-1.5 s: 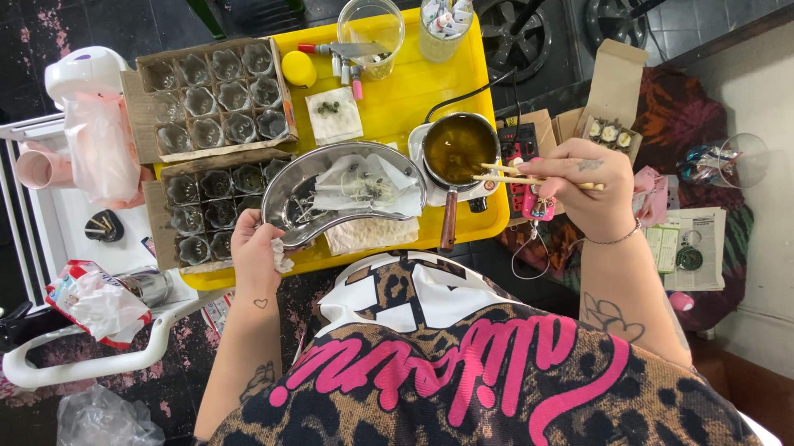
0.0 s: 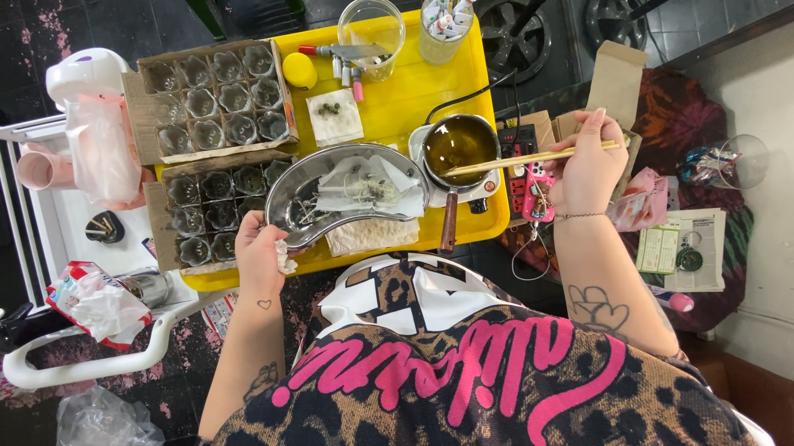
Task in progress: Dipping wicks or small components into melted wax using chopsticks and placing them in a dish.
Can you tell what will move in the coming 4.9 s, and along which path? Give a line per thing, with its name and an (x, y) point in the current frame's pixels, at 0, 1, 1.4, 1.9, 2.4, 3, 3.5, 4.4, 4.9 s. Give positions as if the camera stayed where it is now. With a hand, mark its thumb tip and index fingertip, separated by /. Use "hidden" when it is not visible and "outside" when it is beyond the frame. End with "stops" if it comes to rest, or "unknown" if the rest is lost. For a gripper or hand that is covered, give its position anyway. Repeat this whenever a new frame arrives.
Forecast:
pair of wooden chopsticks: (533, 159) (524, 159) (524, 159) (532, 147) (526, 162) (538, 168) (493, 186) (516, 155) (521, 154)
small wick with metal tab: hidden (440, 166) (435, 161) (453, 146) (424, 176) hidden hidden hidden hidden
right hand: (601, 111)/(579, 119) (595, 119)/(571, 123) (598, 122)/(575, 124) (631, 116)/(607, 116) (614, 118)/(585, 118) (604, 179)/(564, 159) (500, 205)/(492, 187) (590, 111)/(563, 121) (599, 108)/(573, 119)

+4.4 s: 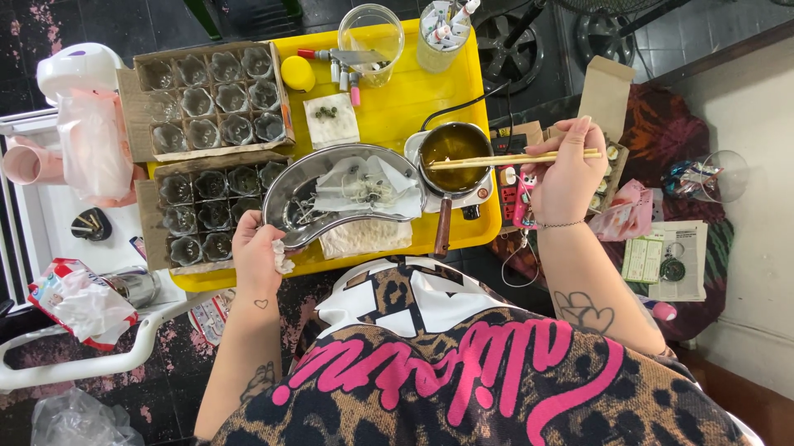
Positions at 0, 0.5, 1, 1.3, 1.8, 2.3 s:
right hand: (589, 119)/(562, 129) (597, 117)/(572, 127) (602, 122)/(577, 131) (613, 123)/(587, 130) (548, 151)/(530, 144) (513, 142)/(501, 137)

